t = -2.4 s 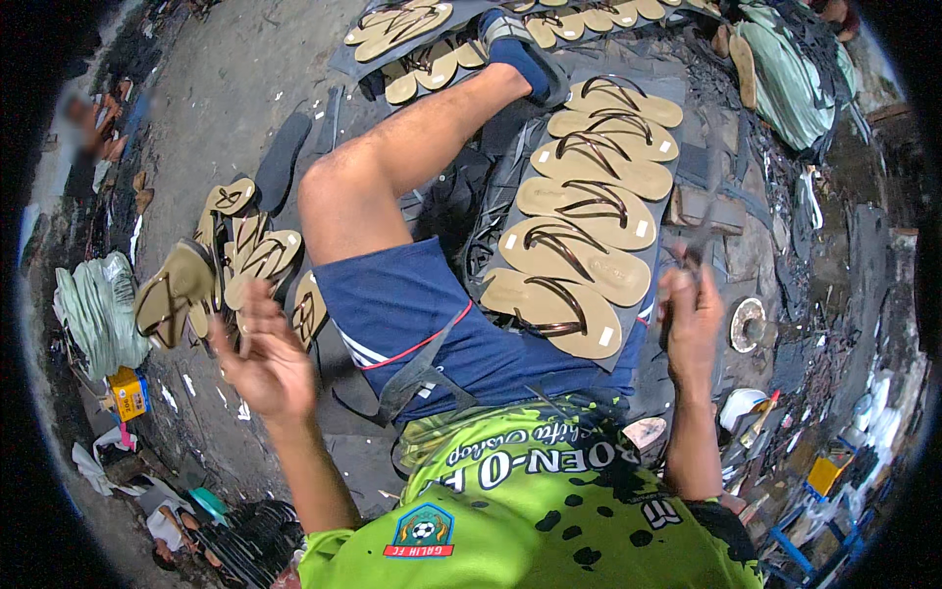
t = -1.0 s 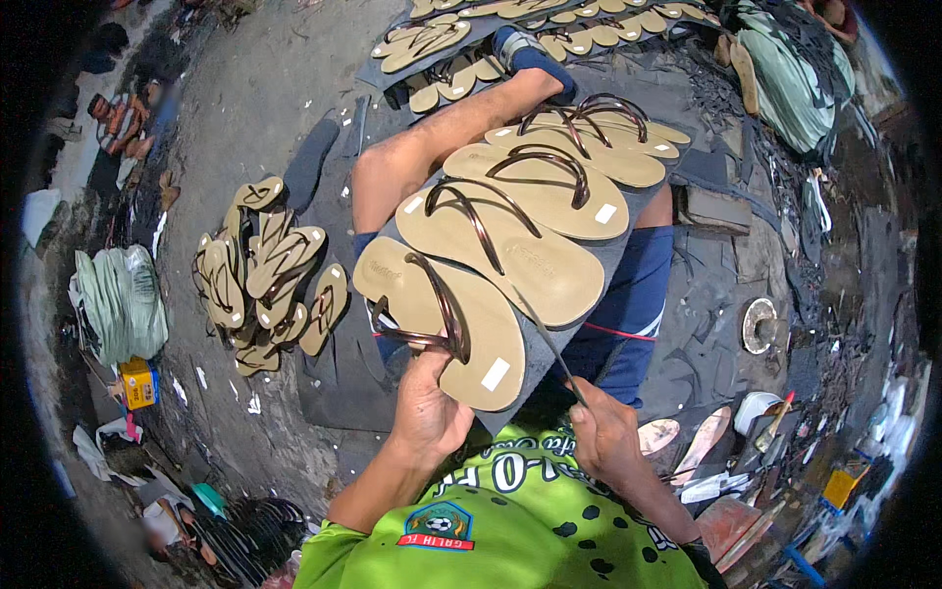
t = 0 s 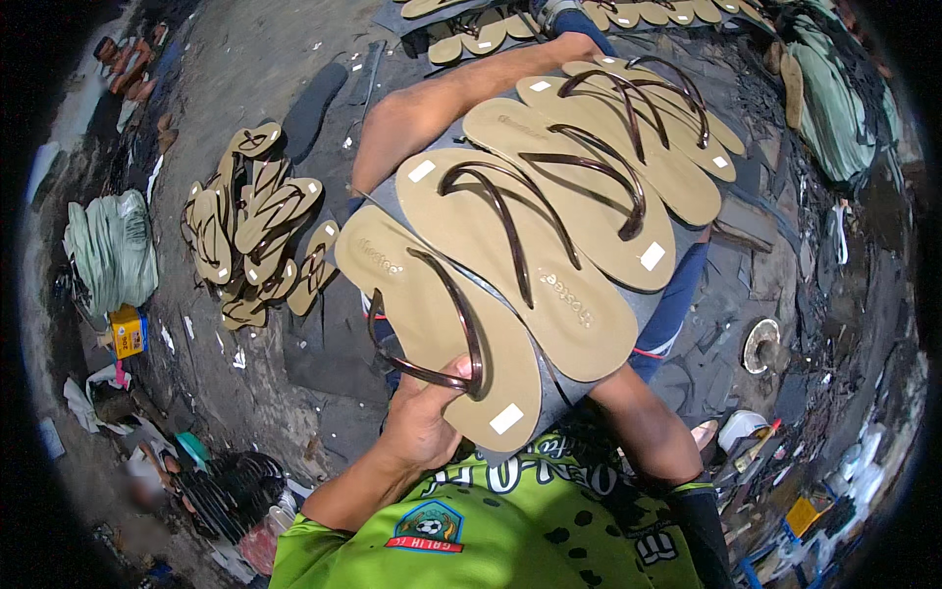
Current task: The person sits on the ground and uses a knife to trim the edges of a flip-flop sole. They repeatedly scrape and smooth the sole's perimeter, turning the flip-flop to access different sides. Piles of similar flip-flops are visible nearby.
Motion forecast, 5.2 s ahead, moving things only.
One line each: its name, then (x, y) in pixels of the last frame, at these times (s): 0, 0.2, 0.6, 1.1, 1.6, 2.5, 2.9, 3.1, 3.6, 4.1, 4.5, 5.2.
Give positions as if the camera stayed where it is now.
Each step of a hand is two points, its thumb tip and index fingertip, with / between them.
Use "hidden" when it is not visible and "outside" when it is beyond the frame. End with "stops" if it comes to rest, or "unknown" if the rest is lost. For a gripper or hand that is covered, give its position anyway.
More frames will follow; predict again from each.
long knife: hidden hidden (407, 180) (540, 347) (484, 308) (443, 220) (424, 227) (478, 83) (587, 247) (551, 277) (524, 261) (470, 272)
grey rubber sheet of flip-flops: (552, 221) (550, 224) (631, 213) stops
tan flip-flop with brown straps: (442, 327) (448, 330) (415, 367) (420, 350) (444, 353) (465, 315) (467, 325) (436, 193) (507, 201) (506, 231) (495, 238) (465, 258)
tan flip-flop with brown straps: (518, 258) (527, 260) (614, 310) stops
tan flip-flop with brown straps: (574, 191) (585, 193) (619, 256) stops
left hand: (462, 366)/(478, 339) (480, 378)/(486, 344) (456, 440)/(455, 385) (362, 240)/(414, 242) (416, 250)/(464, 262) (472, 276)/(511, 266) (488, 289)/(513, 268) (349, 192)/(393, 150) (517, 221)/(559, 194) (492, 248)/(531, 242) (504, 280)/(537, 264) (486, 343)/(504, 302)
right hand: (525, 367)/(516, 319) (487, 324)/(489, 288) (447, 263)/(454, 271) (529, 387)/(523, 342) (561, 354)/(555, 321) (562, 258)/(529, 220) (555, 217)/(518, 197) (610, 207)/(569, 118) (608, 335)/(642, 300) (598, 368)/(623, 315) (595, 368)/(603, 312) (556, 357)/(541, 297)

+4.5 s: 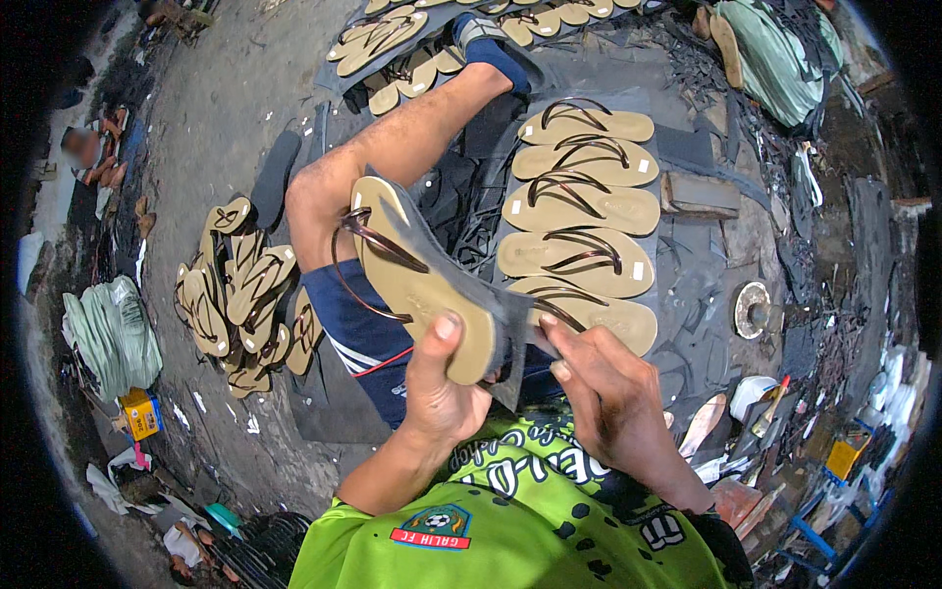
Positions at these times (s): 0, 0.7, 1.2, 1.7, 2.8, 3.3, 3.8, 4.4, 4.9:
long knife: (464, 292) (423, 311) (483, 374) (375, 247) (460, 329) (389, 272) (500, 200) (485, 292) (463, 270)
tan flip-flop with brown straps: (424, 280) (414, 299) (385, 325) (384, 318) (416, 396) (398, 352) (375, 328) (350, 235) (376, 272)
left hand: (441, 314)/(476, 292) (449, 370)/(464, 330) (405, 385)/(449, 382) (404, 386)/(448, 374) (397, 315)/(417, 299) (403, 303)/(424, 274) (345, 268)/(356, 255) (364, 246)/(389, 225) (403, 300)/(428, 275)
right hand: (554, 374)/(545, 322) (519, 370)/(489, 320) (564, 403)/(536, 371) (462, 298)/(442, 248) (546, 372)/(527, 333) (506, 317)/(465, 267) (525, 229)/(503, 203) (553, 360)/(554, 325) (560, 353)/(548, 302)

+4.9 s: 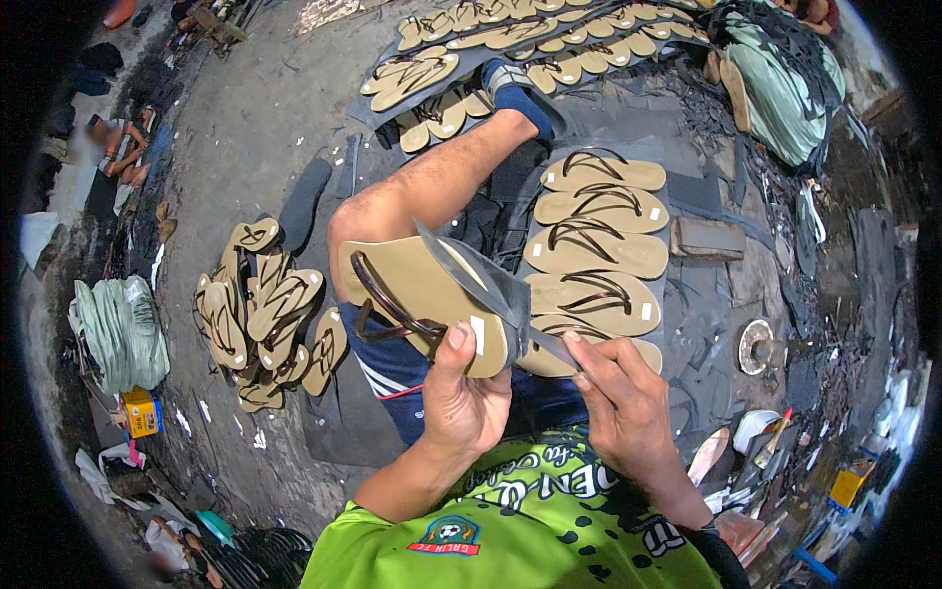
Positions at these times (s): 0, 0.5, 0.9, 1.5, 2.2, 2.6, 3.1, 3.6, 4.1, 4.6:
long knife: (497, 305) (527, 381) (478, 349) (736, 237) (641, 339) (555, 388) (531, 406) (450, 338) (376, 270) (386, 284)
grey rubber sheet of flip-flops: (598, 258) (598, 258) (598, 258) (598, 258) (526, 255) (496, 277) (498, 287) (504, 292) (511, 291) (567, 242)
tan flip-flop with brown straps: (427, 302) (447, 338) (449, 350) (225, 303) hidden hidden hidden hidden hidden hidden
tan flip-flop with brown straps: (596, 342) (596, 342) (596, 342) (596, 342) (468, 313) (428, 375) (436, 382) (444, 384) (450, 394) (425, 428)
tan flip-flop with brown straps: (593, 300) (593, 300) (593, 300) (593, 300) (527, 259) (470, 309) (478, 310) (490, 307) (505, 314) (565, 303)
left hand: (447, 328)/(468, 308) (468, 397)/(496, 377) (486, 429)/(498, 380) (338, 360)/(381, 339) (525, 365)/(536, 338) (446, 396)/(467, 383) (443, 395)/(467, 387) (468, 404)/(480, 383) (487, 426)/(493, 403) (478, 500)/(474, 463)
right hand: (579, 381)/(572, 335) (600, 430)/(584, 396) (575, 407)/(575, 399) (715, 268)/(698, 277) (571, 396)/(553, 400) (566, 458)/(554, 428) (561, 455)/(556, 433) (499, 427)/(490, 389) (462, 365)/(463, 343) (414, 316)/(431, 327)

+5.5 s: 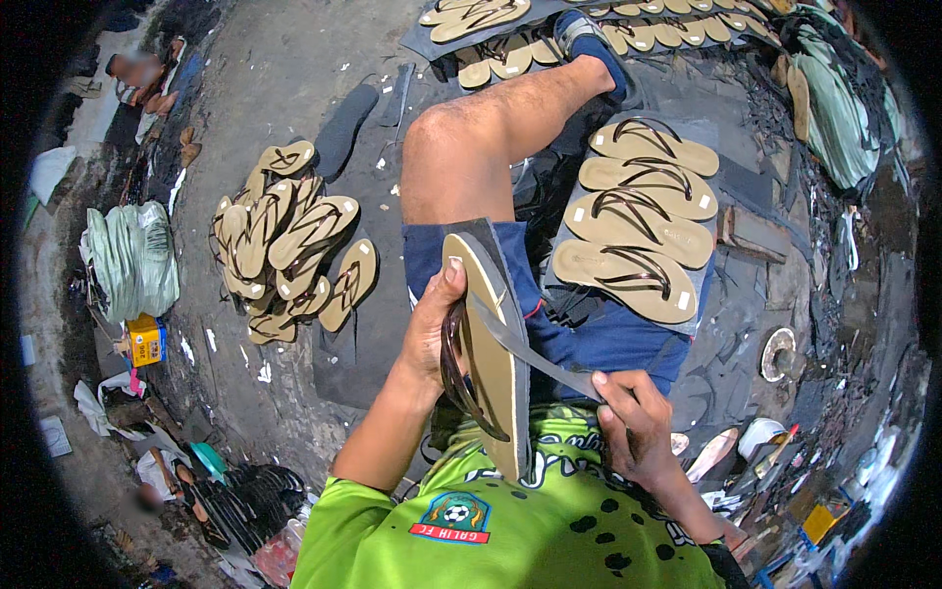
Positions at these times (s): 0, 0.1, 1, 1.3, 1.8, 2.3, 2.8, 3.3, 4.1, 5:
long knife: (537, 361) (556, 378) (536, 340) (510, 266) (480, 238) (495, 256) (604, 161) (603, 244) (595, 290) (527, 315)
tan flip-flop with brown straps: (489, 353) (492, 351) (521, 325) (526, 328) (535, 330) (553, 340) (541, 279) (523, 240) (529, 268) (498, 287)
left hand: (444, 252)/(488, 271) (453, 251)/(497, 268) (499, 261)/(520, 254) (514, 268)/(527, 256) (531, 283)/(548, 271) (554, 317)/(563, 305) (549, 200)/(549, 180) (553, 262)/(565, 242) (549, 320)/(559, 293) (497, 376)/(528, 366)
right hand: (602, 412)/(598, 375) (607, 415)/(606, 383) (620, 384)/(612, 334) (603, 342)/(592, 277) (613, 308)/(574, 243) (646, 305)/(596, 250) (671, 239)/(637, 156) (642, 350)/(671, 304) (635, 373)/(636, 321) (599, 376)/(591, 335)

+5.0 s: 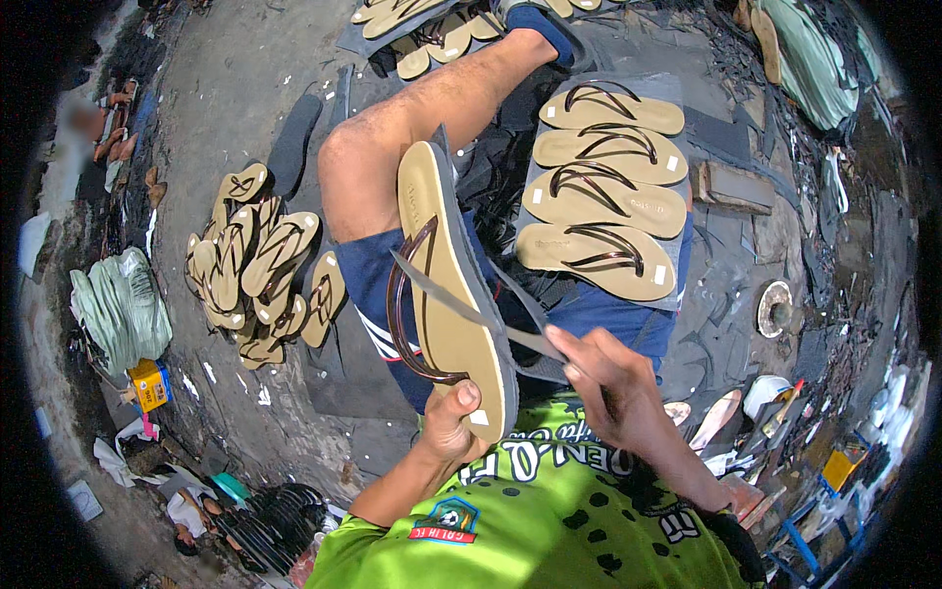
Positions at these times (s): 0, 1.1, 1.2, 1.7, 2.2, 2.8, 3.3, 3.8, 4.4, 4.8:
long knife: (483, 320) (513, 127) (522, 270) (485, 299) (450, 244) (523, 161) (524, 245) (513, 249) (488, 279) (578, 275)
tan flip-flop with brown straps: (449, 294) (443, 313) (465, 303) (450, 368) (450, 352) (452, 348) (378, 212) (416, 239) (437, 259) (448, 275)
left hand: (459, 388)/(494, 370) (484, 438)/(488, 394) (508, 425)/(495, 365) (404, 271)/(446, 266) (428, 257)/(464, 261) (447, 268)/(468, 261) (381, 221)/(415, 205) (433, 259)/(460, 243) (468, 309)/(493, 282) (501, 353)/(530, 329)
right hand: (569, 373)/(554, 332) (531, 231)/(532, 176) (511, 373)/(515, 275) (562, 346)/(550, 306) (554, 303)/(525, 248) (571, 204)/(549, 182) (595, 330)/(596, 285) (600, 335)/(601, 286) (603, 369)/(591, 314) (603, 330)/(587, 287)

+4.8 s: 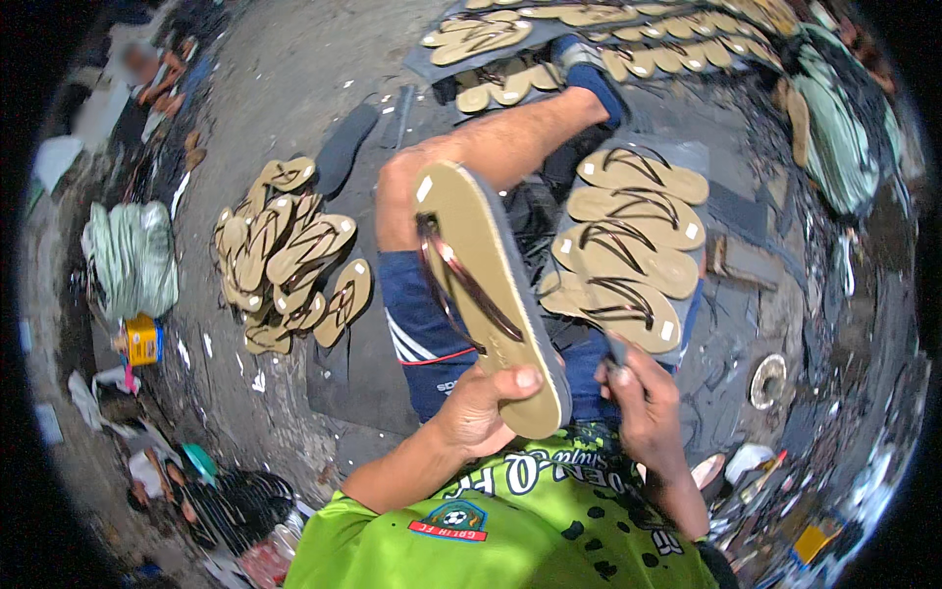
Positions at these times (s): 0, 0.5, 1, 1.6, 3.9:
long knife: (601, 321) (697, 308) (687, 322) (579, 393) (598, 379)
grey rubber sheet of flip-flops: (629, 247) (631, 244) (590, 249) (570, 277) (633, 237)
tan flip-flop with brown straps: (486, 302) (259, 324) stops
tan flip-flop with brown straps: (614, 306) (611, 306) (540, 297) (478, 365) (445, 373)
left hand: (530, 376)/(554, 360) (299, 271)/(320, 258) (555, 300)/(564, 289) (484, 364)/(501, 345) (369, 269)/(421, 269)
right hand: (614, 372)/(607, 333) (674, 328)/(675, 333) (655, 377)/(639, 357) (582, 436)/(588, 421) (588, 444)/(563, 410)

